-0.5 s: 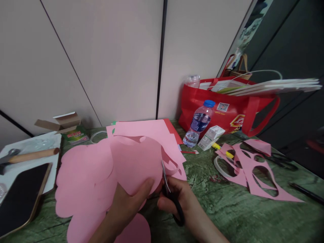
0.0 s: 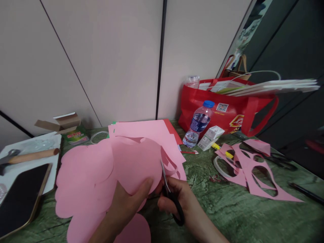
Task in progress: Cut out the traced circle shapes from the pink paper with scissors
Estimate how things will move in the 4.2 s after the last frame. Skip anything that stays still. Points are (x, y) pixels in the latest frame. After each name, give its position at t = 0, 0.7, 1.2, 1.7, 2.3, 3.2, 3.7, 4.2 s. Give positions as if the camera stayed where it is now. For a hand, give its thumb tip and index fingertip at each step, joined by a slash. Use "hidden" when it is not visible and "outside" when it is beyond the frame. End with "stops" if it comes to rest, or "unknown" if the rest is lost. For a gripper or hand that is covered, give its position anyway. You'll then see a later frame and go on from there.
pink paper sheet with cut-out holes: (156, 152) (158, 153) (159, 153) (161, 152) (162, 152) (164, 154) stops
left hand: (148, 175)/(144, 181) (148, 174)/(146, 180) (151, 172)/(147, 179) (152, 176)/(147, 167) (153, 177)/(148, 174) (150, 177)/(143, 185) (150, 176)/(148, 171) (148, 174)/(145, 176)

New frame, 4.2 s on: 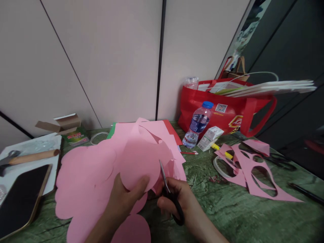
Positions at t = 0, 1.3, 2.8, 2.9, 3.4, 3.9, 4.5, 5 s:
pink paper sheet with cut-out holes: (165, 155) (169, 157) (170, 158) (170, 158) (171, 159) (171, 161) stops
pink paper circle: (140, 165) (146, 170) (145, 169) (145, 169) (144, 168) stops
left hand: (148, 174)/(145, 176) (156, 181)/(156, 178) (155, 182)/(152, 188) (155, 182)/(151, 188) (155, 181)/(148, 195) (152, 177)/(146, 187) (149, 175)/(143, 183) (154, 176)/(153, 187)
right hand: (154, 202)/(159, 198) (153, 205)/(164, 196) (153, 199)/(160, 195) (154, 198)/(158, 194) (153, 198)/(157, 195) (153, 196)/(159, 197) (153, 195)/(160, 198) (155, 193)/(160, 197)

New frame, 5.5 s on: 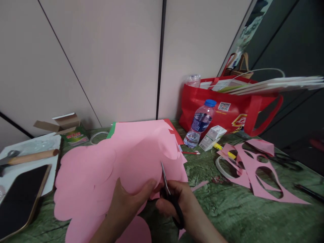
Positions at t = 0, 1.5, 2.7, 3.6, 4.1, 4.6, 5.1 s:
left hand: (154, 177)/(149, 173) (155, 181)/(156, 177) (156, 180)/(151, 166) (153, 179)/(154, 178) (151, 175)/(150, 182) (152, 178)/(148, 185) (152, 178)/(147, 181)
right hand: (150, 208)/(156, 200) (152, 211)/(160, 192) (155, 207)/(160, 195) (153, 204)/(162, 197) (152, 206)/(159, 199) (155, 204)/(159, 197) (156, 204)/(159, 198)

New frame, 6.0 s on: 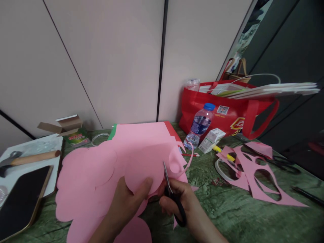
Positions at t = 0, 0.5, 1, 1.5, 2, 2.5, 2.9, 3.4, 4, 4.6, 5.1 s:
left hand: (151, 178)/(147, 195) (149, 174)/(145, 198) (155, 180)/(152, 190) (155, 179)/(150, 184) (154, 178)/(149, 184) (153, 178)/(150, 189) (152, 178)/(148, 193) (148, 174)/(143, 198) (157, 180)/(151, 198) (156, 179)/(150, 198) (155, 179)/(150, 196)
right hand: (155, 200)/(161, 201) (156, 200)/(160, 201) (158, 203)/(159, 194) (159, 203)/(159, 196) (159, 204)/(160, 197) (154, 203)/(163, 199) (155, 200)/(162, 199) (155, 200)/(162, 201) (155, 204)/(161, 199) stops

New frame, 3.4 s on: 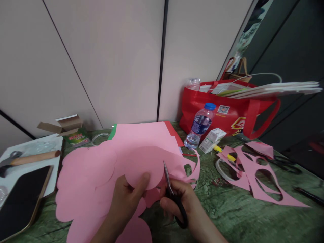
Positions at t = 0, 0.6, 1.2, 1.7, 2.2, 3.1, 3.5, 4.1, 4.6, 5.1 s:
pink paper sheet with cut-out holes: (177, 171) (179, 174) (179, 174) (178, 174) (175, 176) (174, 175) (172, 177) (164, 187) (160, 191) (161, 192)
pink paper circle: (144, 169) (146, 174) (146, 174) (146, 173) (144, 171) (146, 173) (146, 173) (145, 173) (142, 171) (145, 175)
left hand: (148, 174)/(144, 198) (158, 180)/(151, 199) (157, 180)/(151, 198) (156, 179)/(150, 197) (152, 175)/(145, 199) (157, 180)/(152, 195) (155, 179)/(150, 192) (153, 179)/(151, 192) (151, 174)/(146, 200) (156, 178)/(152, 178)
right hand: (155, 200)/(163, 201) (156, 204)/(162, 199) (156, 206)/(161, 198) (157, 203)/(161, 198) (155, 201)/(160, 198) (160, 205)/(160, 198) (156, 206)/(161, 198) (154, 204)/(160, 200) (153, 206)/(160, 203) (157, 206)/(157, 198)

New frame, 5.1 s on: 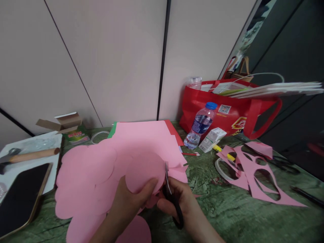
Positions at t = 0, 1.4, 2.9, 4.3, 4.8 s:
black-handled scissors: (171, 196) (171, 196) (171, 195) hidden (215, 169)
pink paper sheet with cut-out holes: (161, 190) (158, 194) (158, 194) hidden (198, 183)
left hand: (155, 177)/(152, 177) (154, 177)/(148, 197) (153, 176)/(144, 203) (111, 159)/(111, 161) (147, 183)/(152, 169)

